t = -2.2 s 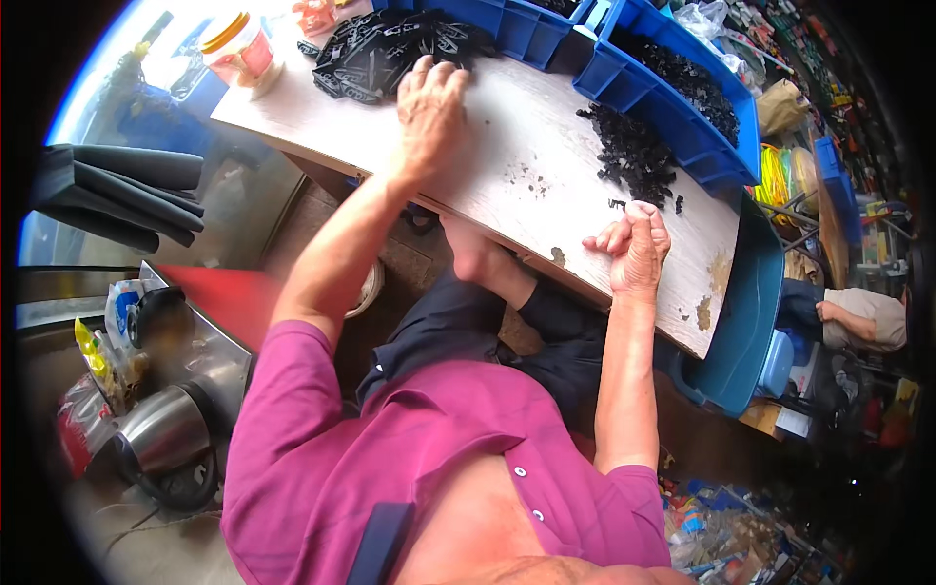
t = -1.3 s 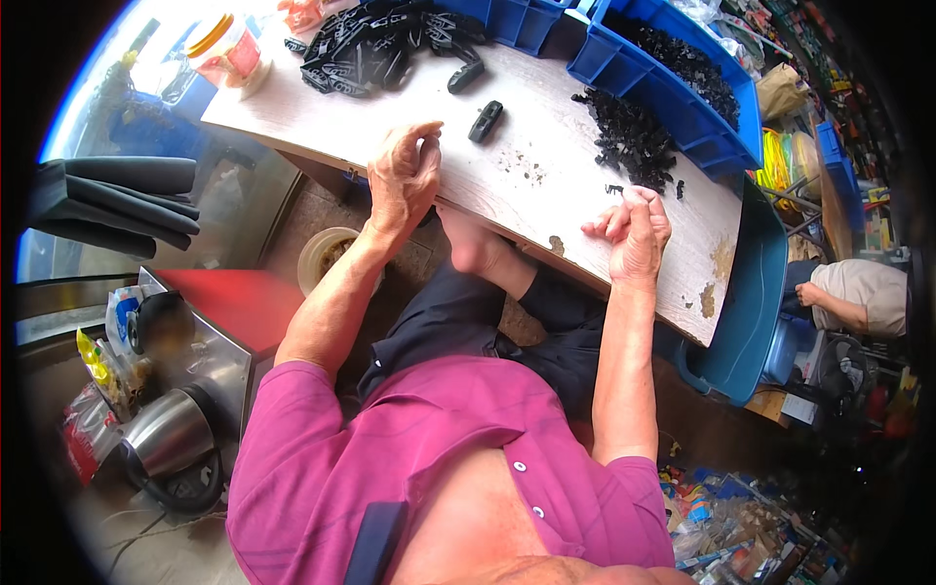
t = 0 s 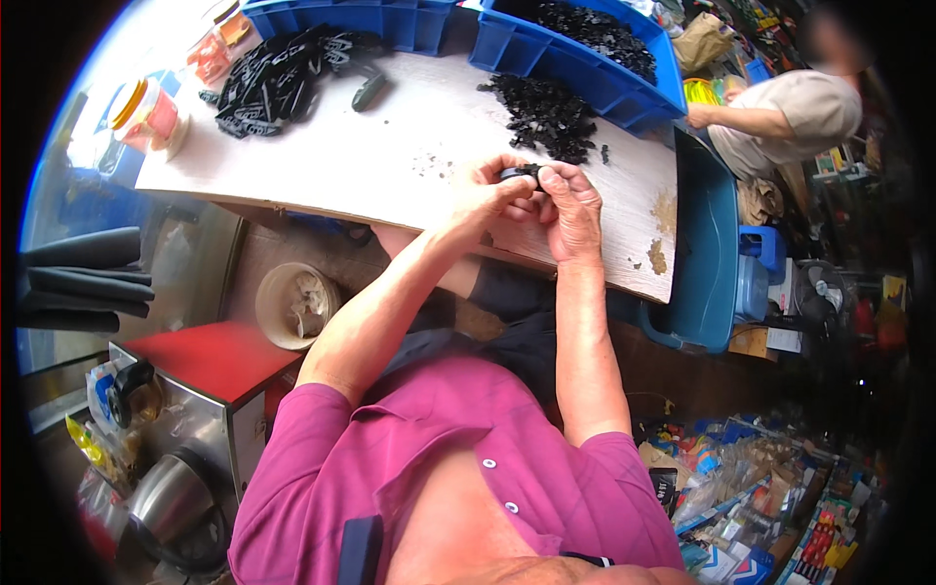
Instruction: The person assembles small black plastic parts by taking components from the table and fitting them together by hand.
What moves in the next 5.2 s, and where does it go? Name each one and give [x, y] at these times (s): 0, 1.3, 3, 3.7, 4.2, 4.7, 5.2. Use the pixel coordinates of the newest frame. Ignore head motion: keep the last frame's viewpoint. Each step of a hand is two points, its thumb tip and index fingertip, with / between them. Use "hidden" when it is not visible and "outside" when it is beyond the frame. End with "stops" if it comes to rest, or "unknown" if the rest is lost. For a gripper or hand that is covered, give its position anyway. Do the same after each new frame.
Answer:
black oblong plastic housing: [521, 174] [664, 200] hidden hidden hidden hidden hidden
black oblong plastic housing: [369, 92] [369, 92] hidden [421, 124] [462, 142] [447, 139] [467, 157]
left hand: [533, 180]/[534, 172] [482, 100]/[482, 82] [355, 81]/[342, 88] [413, 119]/[420, 103] [447, 149]/[468, 124] [440, 134]/[433, 125] [471, 167]/[469, 149]
right hand: [546, 173]/[547, 169] [681, 206]/[660, 213] [550, 175]/[550, 176] [552, 175]/[552, 177] [552, 177]/[552, 180] [554, 176]/[553, 179] [563, 175]/[558, 174]

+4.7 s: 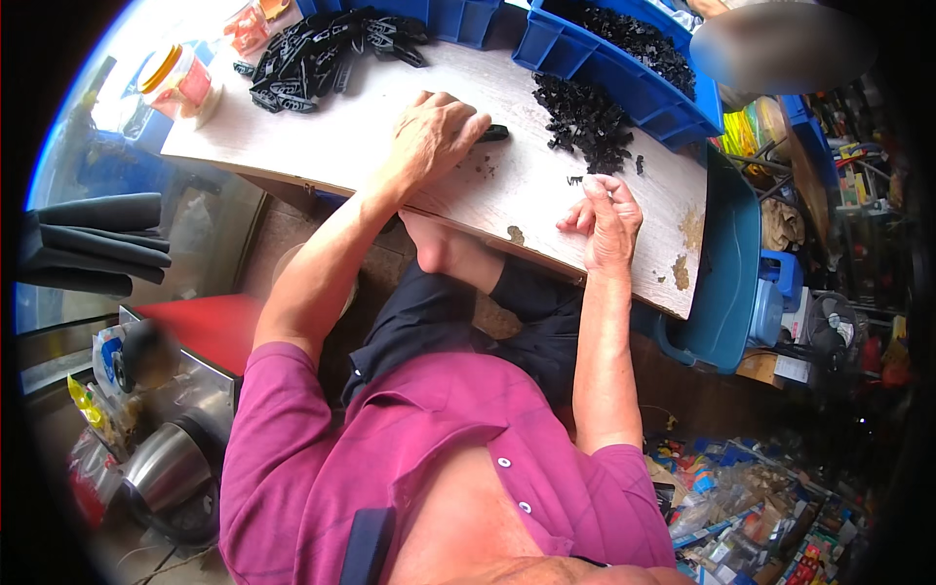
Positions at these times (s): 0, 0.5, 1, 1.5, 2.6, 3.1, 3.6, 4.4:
black oblong plastic housing: [488, 133] [508, 153] [572, 183] [575, 189] [693, 227] hidden hidden hidden
small black plastic clip: hidden hidden hidden hidden hidden [551, 149] [559, 180] [562, 176]
left hand: [481, 127]/[474, 117] [510, 163]/[509, 145] [581, 194]/[586, 185] [572, 174]/[570, 183] [546, 141]/[551, 131] [544, 148]/[541, 146] [508, 131]/[514, 116] [420, 71]/[416, 50]
right hand: [591, 181]/[589, 184] [600, 181]/[595, 180] [601, 185]/[600, 184] [590, 185]/[590, 182] [709, 231]/[688, 233] [598, 174]/[595, 171] [575, 174]/[575, 177] [580, 172]/[577, 175]

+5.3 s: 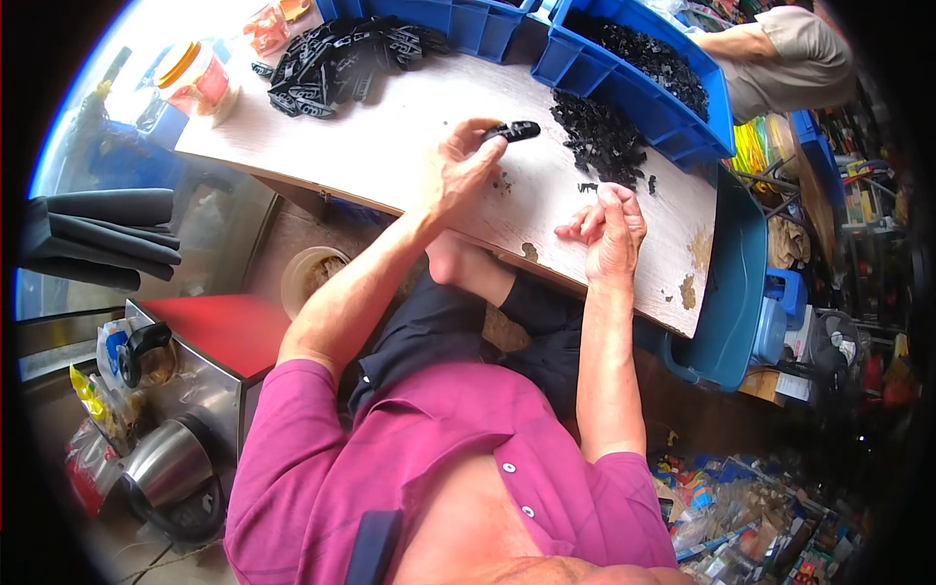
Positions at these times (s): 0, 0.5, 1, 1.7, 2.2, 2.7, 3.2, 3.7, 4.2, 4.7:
black oblong plastic housing: [512, 132] [523, 148] [534, 164] [574, 192] [573, 193] [584, 195] [584, 203] [631, 216] [716, 248] hidden
left hand: [502, 142]/[500, 128] [526, 176]/[532, 160] [525, 165]/[525, 150] [592, 205]/[588, 195] [590, 207]/[589, 192] [582, 184]/[583, 189] [581, 179]/[582, 175] [555, 130]/[558, 118] [537, 138]/[546, 128] [586, 176]/[584, 183]
right hand: [603, 190]/[599, 190] [604, 197]/[600, 196] [604, 193]/[597, 191] [604, 197]/[603, 192] [599, 196]/[598, 193] [598, 187]/[595, 192] [598, 194]/[593, 213] [658, 218]/[645, 250] [734, 261]/[719, 258] [601, 190]/[599, 186]

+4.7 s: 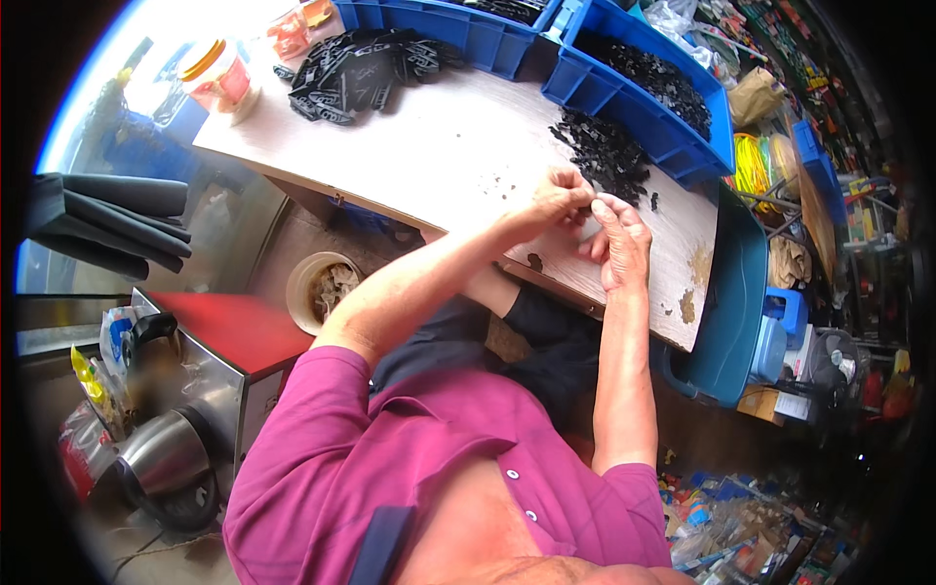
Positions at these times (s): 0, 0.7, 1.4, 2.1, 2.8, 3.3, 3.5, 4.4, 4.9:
black oblong plastic housing: hidden hidden hidden [496, 114] [572, 206] [577, 214] [578, 210] [700, 252] hidden
left hand: [590, 190]/[587, 197] [506, 137]/[503, 118] [414, 85]/[419, 80] [487, 128]/[488, 113] [578, 217]/[581, 202] [577, 197]/[576, 200] [570, 195]/[570, 201] [550, 134]/[554, 130] [546, 147]/[555, 133]
right hand: [603, 203]/[602, 200] [595, 206]/[593, 210] [597, 204]/[596, 214] [606, 204]/[603, 209] [599, 208]/[598, 206] [594, 204]/[591, 205] [592, 204]/[581, 213] [720, 258]/[698, 264] [693, 250]/[682, 255]

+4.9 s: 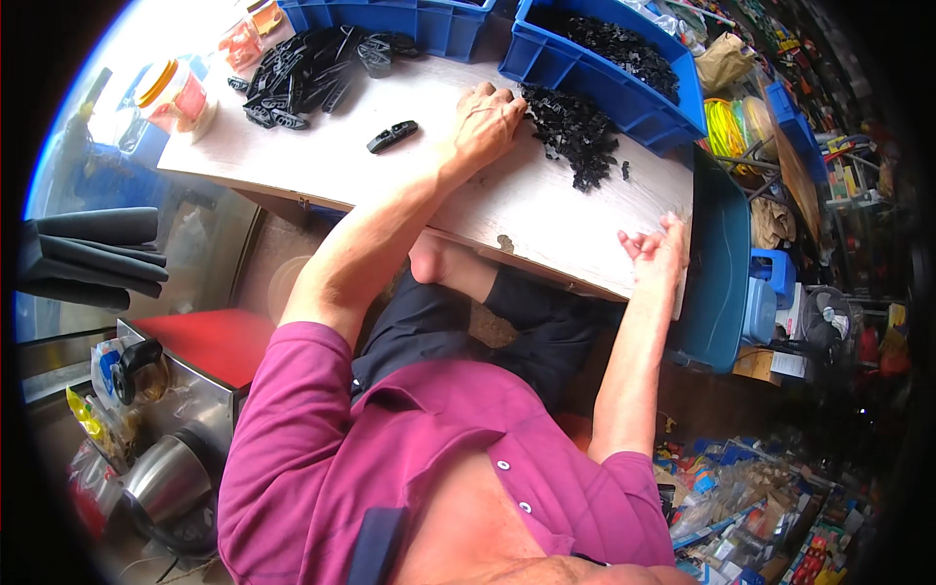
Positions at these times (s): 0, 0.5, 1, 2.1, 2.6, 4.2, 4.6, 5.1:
black oblong plastic housing: [392, 136] [392, 136] hidden [523, 182] [530, 193] hidden hidden hidden
small black plastic clip: hidden [548, 161] [541, 190] hidden hidden hidden hidden hidden
small black plastic clip: [626, 171] [626, 171] [626, 171] [626, 171] [626, 171] [633, 175] [572, 196] [550, 180]
left hand: [509, 126]/[517, 111] [542, 157]/[543, 160] [445, 150]/[435, 131] [538, 187]/[538, 173] [524, 176]/[524, 180] [506, 189]/[510, 167] [562, 191]/[565, 185] [544, 171]/[544, 173]
right hand: [670, 216]/[660, 222] [583, 181]/[579, 181] [560, 190]/[558, 189] [552, 183]/[552, 180] [544, 178]/[539, 196] [636, 179]/[631, 190] [586, 184]/[574, 199] [559, 183]/[560, 180]

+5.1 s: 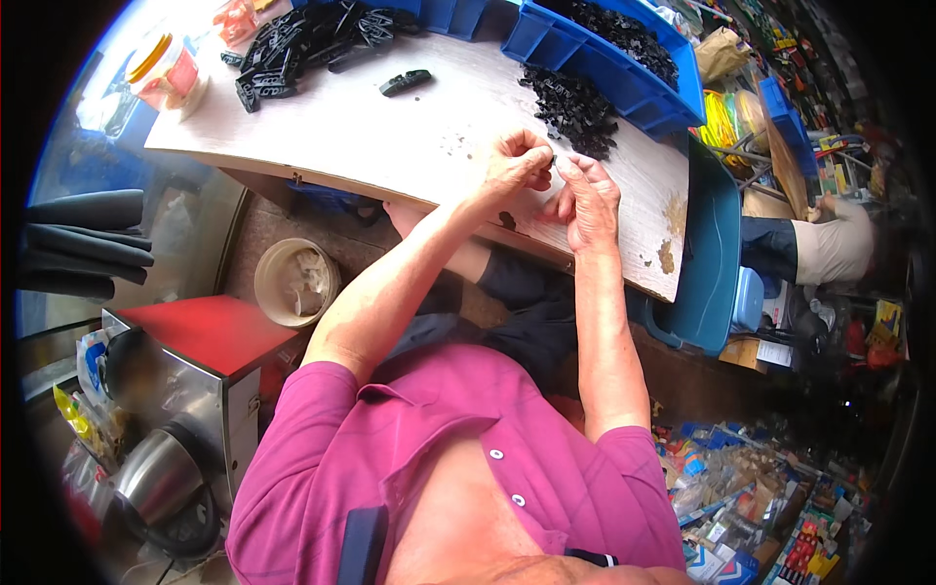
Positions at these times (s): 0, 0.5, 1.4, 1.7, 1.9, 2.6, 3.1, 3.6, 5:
black oblong plastic housing: [405, 82] [428, 85] [542, 168] [552, 171] [552, 178] [667, 208] hidden hidden hidden
left hand: [549, 151]/[547, 154] [424, 98]/[415, 88] [553, 177]/[554, 164] [546, 159]/[545, 161] [540, 161]/[543, 164] [546, 133]/[549, 129] [536, 121]/[535, 123] [555, 150]/[553, 158] [417, 118]/[410, 103]
right hand: [563, 164]/[563, 161] [574, 164]/[569, 160] [564, 169]/[566, 165] [564, 164]/[561, 168] [554, 169]/[547, 182] [682, 211]/[665, 228] [643, 190]/[636, 193] [572, 165]/[570, 164] [577, 165]/[573, 168]

